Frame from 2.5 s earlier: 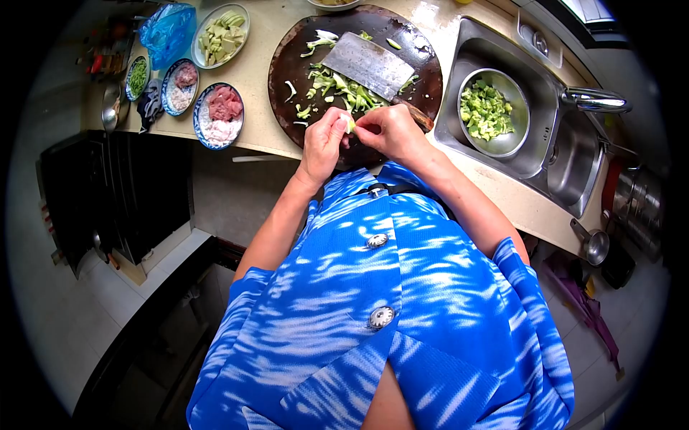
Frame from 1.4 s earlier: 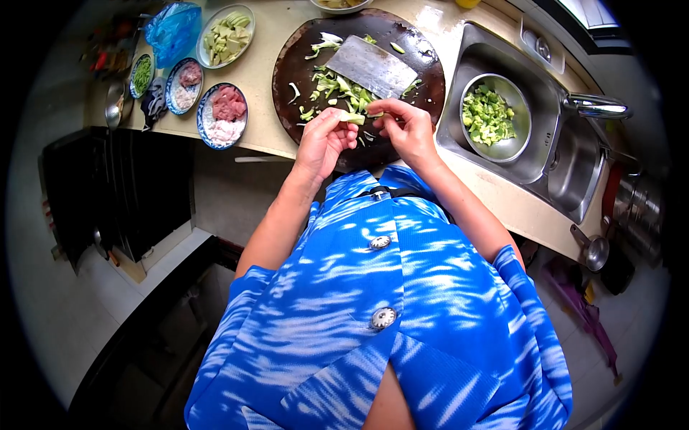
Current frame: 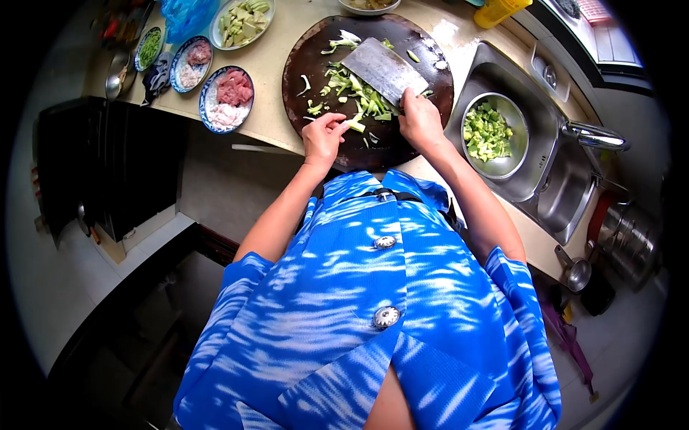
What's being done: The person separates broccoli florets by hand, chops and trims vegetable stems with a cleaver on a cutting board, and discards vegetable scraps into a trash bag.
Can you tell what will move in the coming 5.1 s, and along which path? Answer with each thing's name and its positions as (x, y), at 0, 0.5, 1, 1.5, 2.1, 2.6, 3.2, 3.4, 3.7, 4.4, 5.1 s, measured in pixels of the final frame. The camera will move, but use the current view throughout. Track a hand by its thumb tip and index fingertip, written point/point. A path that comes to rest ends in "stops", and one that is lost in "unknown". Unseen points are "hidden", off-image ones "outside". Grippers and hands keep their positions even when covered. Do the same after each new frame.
cleaver with wooden handle: (392, 75) (377, 97) (368, 127) (365, 125) (357, 132) (367, 130) (384, 115) (379, 121) (376, 123) (373, 117) (393, 100)
left hand: (347, 126)/(345, 119) (348, 131)/(348, 127) (344, 130)/(348, 125) (342, 128)/(349, 122) (340, 131)/(350, 119) (343, 128)/(351, 120) (349, 128)/(353, 123) (349, 124)/(352, 119) (347, 123)/(353, 119) (348, 123)/(351, 121) (306, 89)/(309, 87)
right hand: (409, 114)/(407, 103) (400, 126)/(404, 122) (395, 150)/(405, 151) (393, 148)/(401, 149) (394, 156)/(396, 154) (397, 155)/(405, 156) (408, 146)/(416, 151) (405, 152)/(413, 155) (402, 152)/(411, 154) (394, 141)/(403, 145) (432, 131)/(420, 107)

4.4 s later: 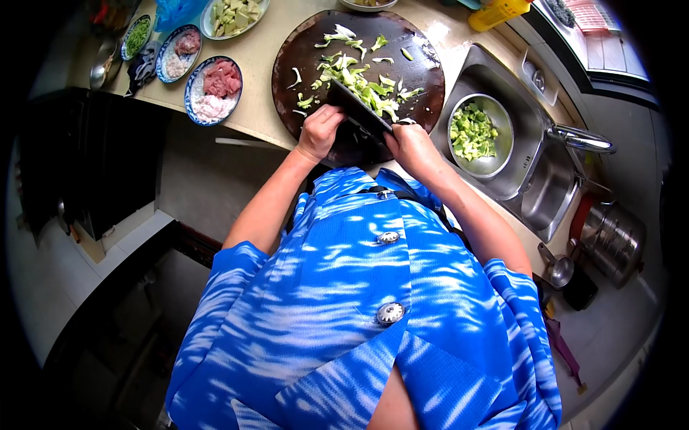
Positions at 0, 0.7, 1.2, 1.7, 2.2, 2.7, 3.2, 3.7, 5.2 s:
cleaver with wooden handle: (366, 112) (390, 96) (380, 132) (421, 57) (412, 75) (410, 114) (393, 69) (439, 109) (382, 93)
pale green broccoli stem piece: (350, 119) (349, 120) (352, 121) (355, 122) (346, 118) (334, 87) (497, 113) hidden hidden
left hand: (339, 118)/(343, 115) (300, 81)/(303, 79) (345, 85)/(350, 90) (344, 124)/(358, 108) (345, 124)/(345, 113) (335, 90)/(339, 86) (482, 101)/(492, 97) (350, 23)/(349, 18) (381, 84)/(368, 58)
right hand: (386, 137)/(395, 142) (426, 128)/(417, 104) (423, 148)/(408, 130) (429, 89)/(434, 79) (426, 105)/(426, 114) (416, 131)/(415, 144) (400, 110)/(400, 118) (442, 126)/(442, 144) (374, 113)/(379, 127)

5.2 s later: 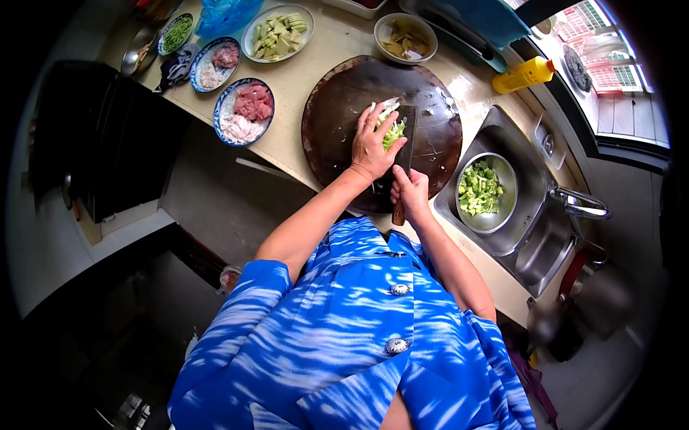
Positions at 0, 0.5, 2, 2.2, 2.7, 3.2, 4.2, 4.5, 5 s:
cleaver with wooden handle: (405, 148) (381, 143) (214, 297) (215, 294) (223, 284) (222, 286) (271, 254) (391, 231) (462, 196)
pile of green vegetable peelings: (390, 127) (358, 128) (220, 295) (221, 290) (229, 281) stops
small bunch of leftover vegetable bits: hidden hidden hidden hidden hidden hidden hidden (342, 147) (363, 165)
left hand: (405, 140)/(398, 113) (374, 136)/(360, 114) (208, 298)/(201, 299) (210, 294)/(203, 295) (218, 286)/(211, 286) (218, 297)/(220, 297) (220, 243)/(231, 242) (310, 208)/(309, 187) (390, 207)/(400, 174)
right hand: (394, 166)/(397, 180) (376, 166)/(385, 180) (222, 303)/(227, 304) (222, 298)/(226, 299) (229, 285)/(231, 285) (227, 285)/(230, 285) (279, 268)/(288, 279) (390, 249)/(393, 259) (461, 210)/(460, 222)

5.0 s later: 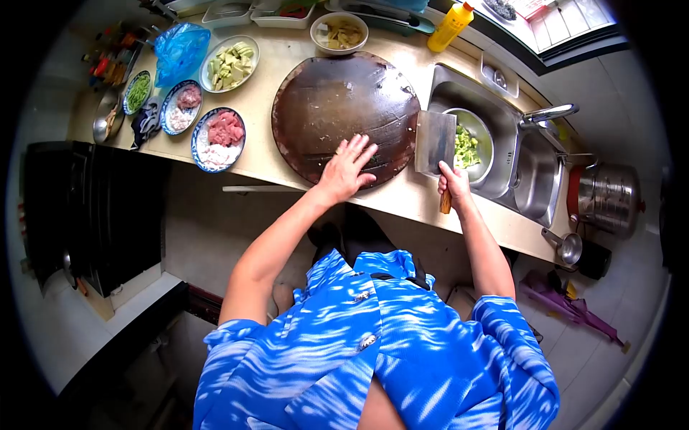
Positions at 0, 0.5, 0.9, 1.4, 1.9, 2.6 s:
cleaver with wooden handle: (436, 148) (385, 162) (373, 167) (311, 200) (243, 330) (224, 338)
small bunch of leftover vegetable bits: (335, 146) (357, 157) hidden hidden hidden hidden
left hand: (374, 178)/(372, 146) (365, 178)/(332, 144) (369, 164)/(344, 138) (302, 203)/(275, 186) (236, 329)/(220, 331) (243, 353)/(236, 351)
right hand: (440, 161)/(444, 173) (396, 175)/(402, 187) (373, 185)/(383, 196) (321, 220)/(336, 227) (251, 331)/(262, 330) (234, 343)/(239, 340)

